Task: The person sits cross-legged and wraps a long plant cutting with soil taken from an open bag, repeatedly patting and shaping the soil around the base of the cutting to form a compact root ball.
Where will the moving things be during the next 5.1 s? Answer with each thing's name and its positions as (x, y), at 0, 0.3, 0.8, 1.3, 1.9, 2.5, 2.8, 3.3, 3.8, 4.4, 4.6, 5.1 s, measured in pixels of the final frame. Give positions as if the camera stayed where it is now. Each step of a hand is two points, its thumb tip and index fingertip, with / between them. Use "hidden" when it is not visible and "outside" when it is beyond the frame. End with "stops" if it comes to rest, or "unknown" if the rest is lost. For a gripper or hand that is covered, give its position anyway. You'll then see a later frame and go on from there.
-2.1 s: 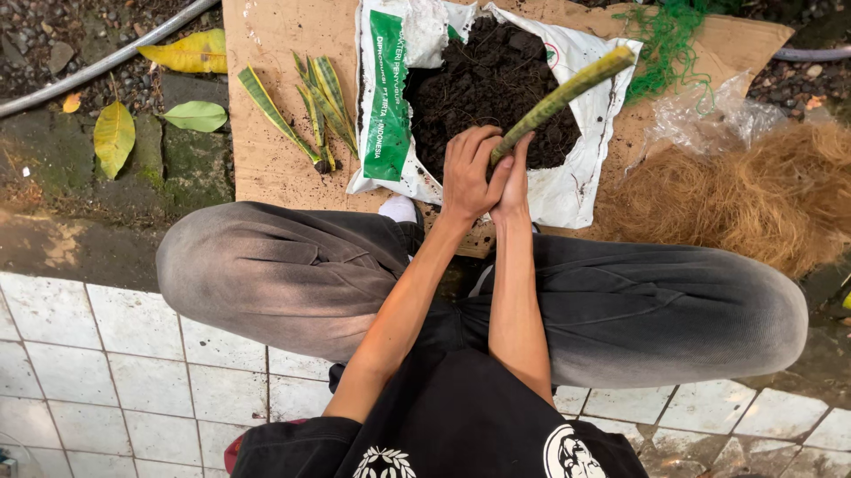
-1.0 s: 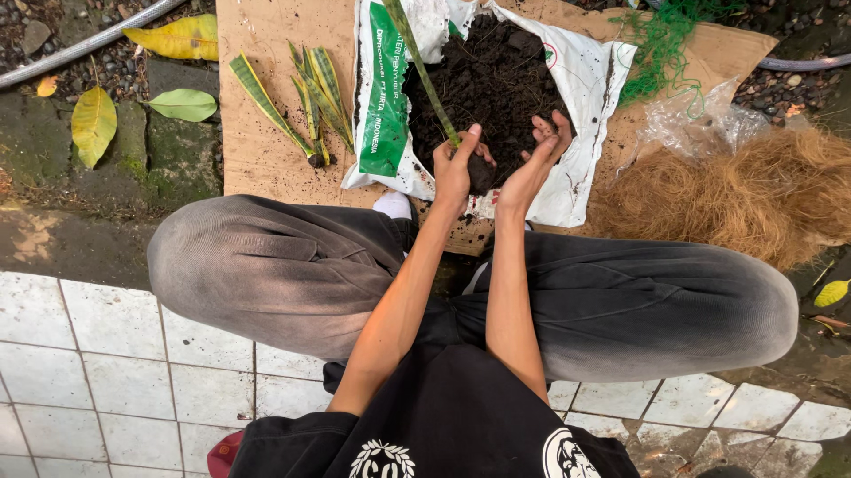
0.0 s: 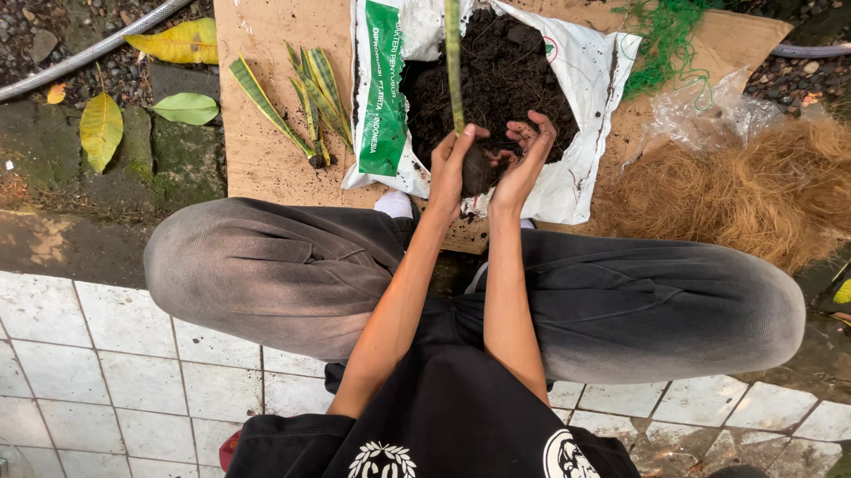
long snake plant cutting with soil root ball: (457, 114) (464, 120) (463, 113) (474, 113) (414, 108) (391, 113) (387, 112) (391, 109) stops
left hand: (470, 130)/(485, 137) (488, 145)/(489, 159) (476, 128)/(491, 140) (500, 150)/(499, 162) (429, 118)/(444, 131) (415, 127)/(425, 136) (411, 125)/(422, 136) (415, 123)/(428, 135) stops
right hand: (547, 134)/(529, 114) (529, 138)/(529, 116) (552, 137)/(551, 115) (537, 140)/(533, 119) (493, 127)/(529, 108) (455, 143)/(461, 95) (464, 137)/(468, 102) (494, 111)/(502, 91) (491, 114)/(506, 101) (525, 94)/(509, 119) (516, 105)/(509, 110) (504, 108)/(504, 107)

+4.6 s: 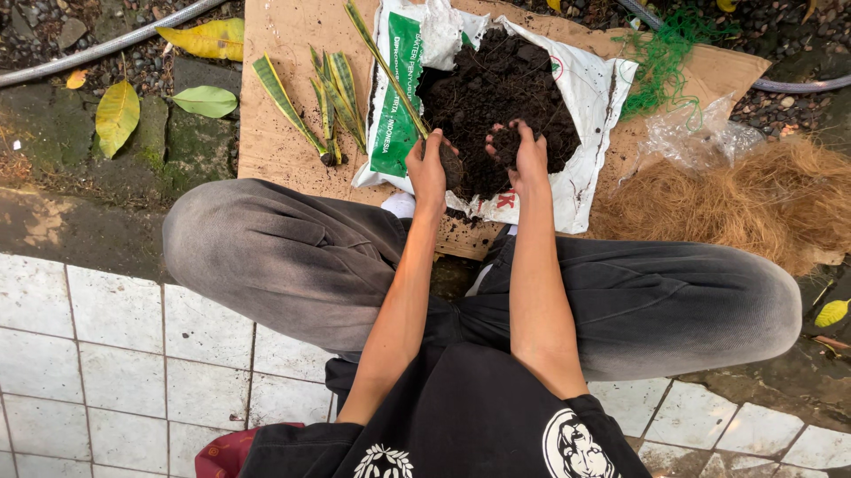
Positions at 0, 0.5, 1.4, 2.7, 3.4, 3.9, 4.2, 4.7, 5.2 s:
right hand: (523, 119)/(516, 125) (511, 123)/(511, 122) (502, 129)/(499, 132) (522, 123)/(497, 125) (515, 122)/(502, 132) (508, 133)/(507, 120) (517, 123)/(510, 125) (517, 129)/(511, 119) (471, 172)/(481, 144)

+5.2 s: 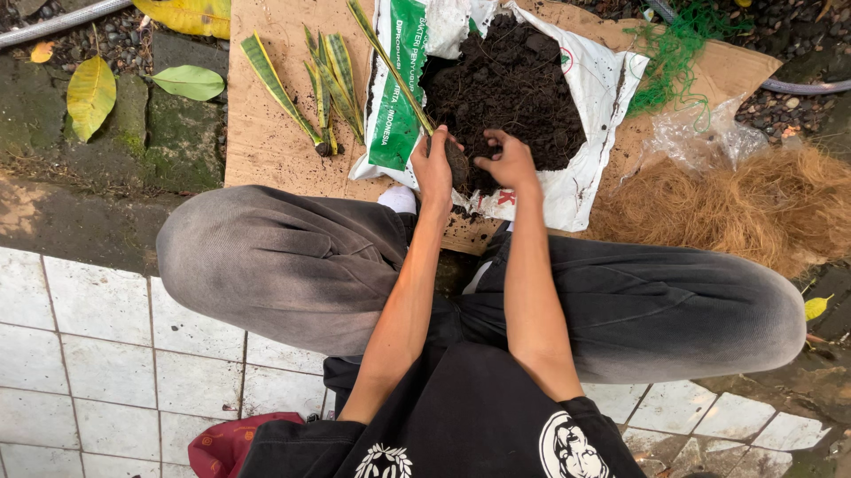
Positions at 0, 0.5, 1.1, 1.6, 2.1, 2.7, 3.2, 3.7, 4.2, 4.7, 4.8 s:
long snake plant cutting with soil root ball: (419, 112) (419, 109) (449, 110) (439, 111) (441, 112) (457, 103) (437, 107) (445, 100) (469, 107) (463, 110) (457, 112)
left hand: (442, 128)/(451, 141) (445, 132)/(458, 138) (459, 124)/(484, 125) (465, 125)/(473, 123) (473, 127)/(470, 138) (470, 119)/(485, 122) (471, 123)/(469, 129) (444, 114)/(467, 117) (473, 121)/(500, 131) (484, 128)/(492, 142) (484, 131)/(488, 147)
right hand: (473, 165)/(483, 135) (481, 157)/(480, 141) (476, 177)/(482, 133) (479, 173)/(485, 143) (474, 171)/(477, 150) (502, 159)/(509, 143) (476, 167)/(482, 139) (493, 164)/(505, 140) (498, 158)/(519, 142) (497, 153)/(514, 126) (497, 156)/(514, 128)

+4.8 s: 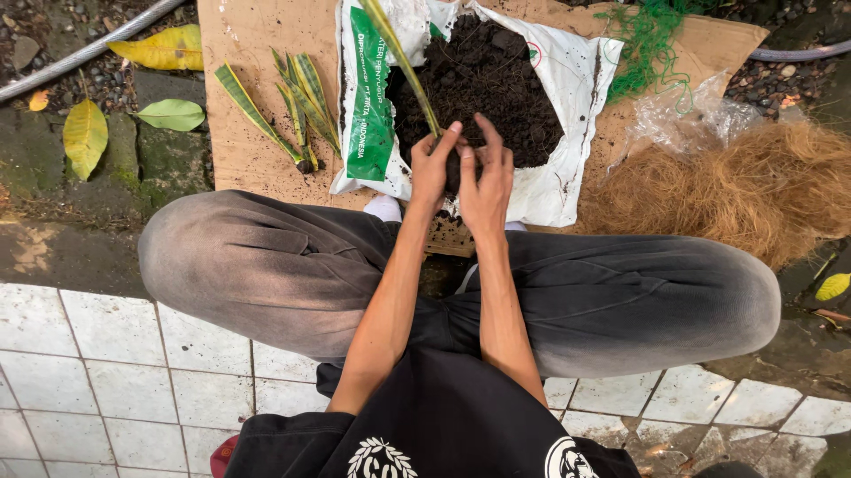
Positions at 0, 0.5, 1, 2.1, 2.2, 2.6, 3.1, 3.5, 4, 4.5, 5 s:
long snake plant cutting with soil root ball: (427, 110) (429, 110) (473, 113) (468, 117) (464, 117) (432, 113) (381, 97) (393, 100) (385, 95) (411, 82) (414, 76)
left hand: (456, 127)/(463, 142) (457, 125)/(463, 145) (493, 146)/(496, 147) (488, 146)/(491, 150) (486, 145)/(488, 154) (459, 133)/(465, 135) (414, 121)/(421, 117) (420, 125)/(429, 121) (415, 125)/(422, 106) (425, 118)/(435, 104) (428, 120)/(433, 103)
right hand: (468, 150)/(483, 121) (502, 144)/(498, 123) (521, 136)/(502, 118) (536, 132)/(518, 115) (531, 133)/(512, 115) (504, 120)/(510, 109) (442, 172)/(481, 117) (466, 161)/(473, 120) (480, 136)/(495, 124) (438, 178)/(443, 152) (436, 193)/(437, 159)

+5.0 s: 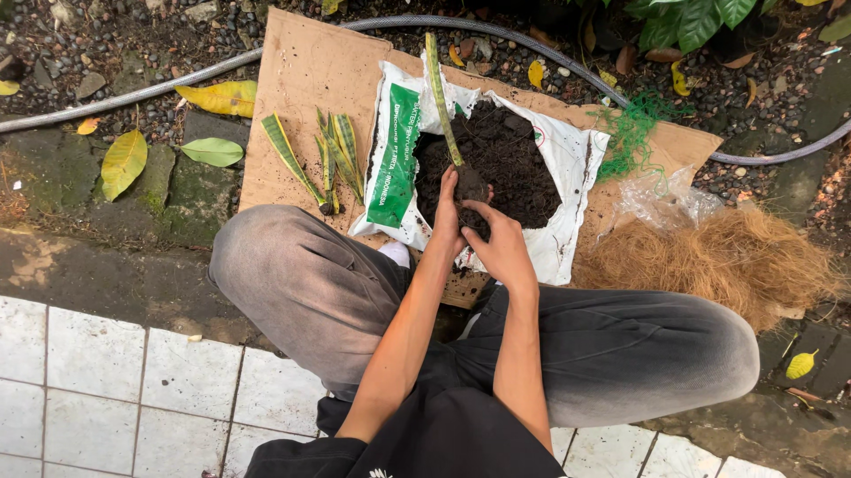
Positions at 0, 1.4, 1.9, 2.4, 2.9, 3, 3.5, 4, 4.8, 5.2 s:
long snake plant cutting with soil root ball: (449, 138) (432, 137) (435, 139) (427, 141) (430, 146) (430, 146) (423, 143) (420, 141) (440, 174) (484, 175)
left hand: (454, 175)/(457, 163) (468, 173)/(454, 163) (466, 177)/(457, 166) (427, 164)/(448, 162) (429, 166)/(448, 157) (431, 168)/(449, 158) (428, 164)/(445, 160) (420, 165)/(442, 156) (478, 185)/(476, 187) (495, 198)/(490, 200)
right hand: (464, 229)/(466, 201) (466, 218)/(471, 213) (467, 217)/(471, 210) (507, 207)/(509, 202) (466, 224)/(472, 210) (461, 216)/(471, 205) (467, 218)/(478, 214) (493, 202)/(499, 185) (520, 187)/(491, 177) (508, 196)/(480, 205)

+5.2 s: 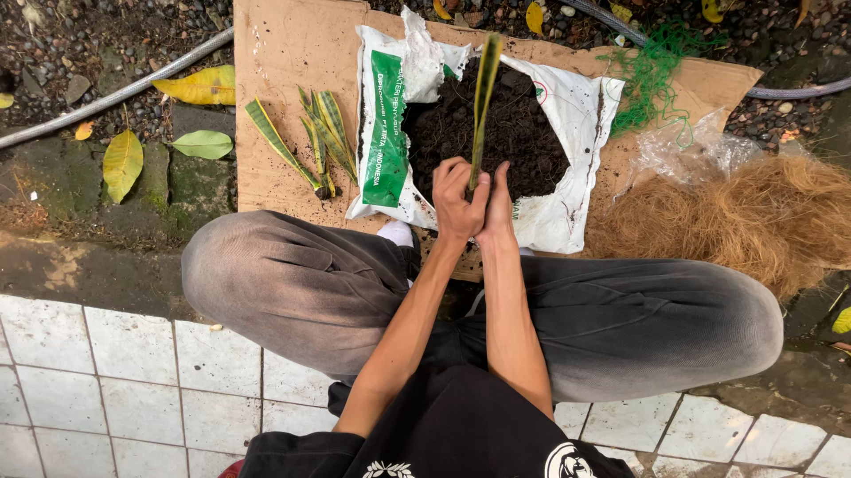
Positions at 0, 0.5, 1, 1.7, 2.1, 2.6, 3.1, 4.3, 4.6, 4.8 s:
long snake plant cutting with soil root ball: (477, 149) (438, 140) (468, 140) (527, 153) (444, 146) (463, 147) (449, 137) (493, 145) (535, 164) (535, 165)
left hand: (487, 177)/(483, 179) (461, 155)/(471, 159) (490, 169)/(488, 164) (515, 195)/(503, 186) (481, 162)/(487, 173) (493, 173)/(492, 191) (482, 166)/(475, 151) (509, 176)/(497, 172) (514, 187)/(500, 187) (512, 189)/(496, 191)
right hand: (507, 169)/(477, 181) (533, 170)/(499, 149) (541, 173)/(488, 165) (521, 176)/(501, 171) (556, 175)/(537, 147) (536, 168)/(526, 151) (532, 169)/(501, 157) (523, 167)/(487, 161) (520, 179)/(493, 172) (519, 171)/(492, 169)

